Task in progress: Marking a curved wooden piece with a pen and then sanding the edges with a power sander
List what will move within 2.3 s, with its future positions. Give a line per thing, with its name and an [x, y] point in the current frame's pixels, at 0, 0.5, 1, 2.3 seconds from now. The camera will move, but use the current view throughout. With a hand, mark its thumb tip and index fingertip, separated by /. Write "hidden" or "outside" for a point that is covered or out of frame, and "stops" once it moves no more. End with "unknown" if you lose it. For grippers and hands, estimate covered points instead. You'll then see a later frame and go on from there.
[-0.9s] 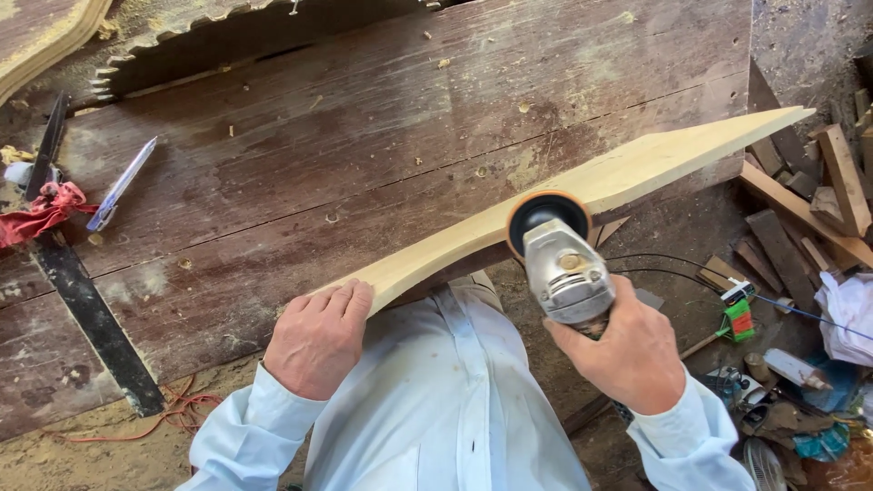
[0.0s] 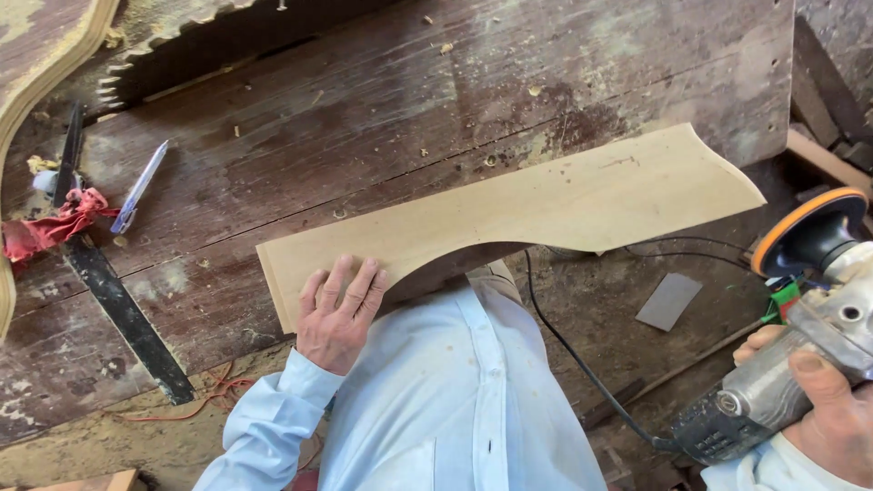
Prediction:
curved light wooden board: [518, 209] [519, 204] [505, 211] [576, 211]
power sander with orange disc: [798, 341] [750, 372] [718, 393] [816, 363]
left hand: [364, 295]/[386, 275] [326, 309]/[328, 288] [429, 379]/[435, 344] [492, 251]/[474, 191]

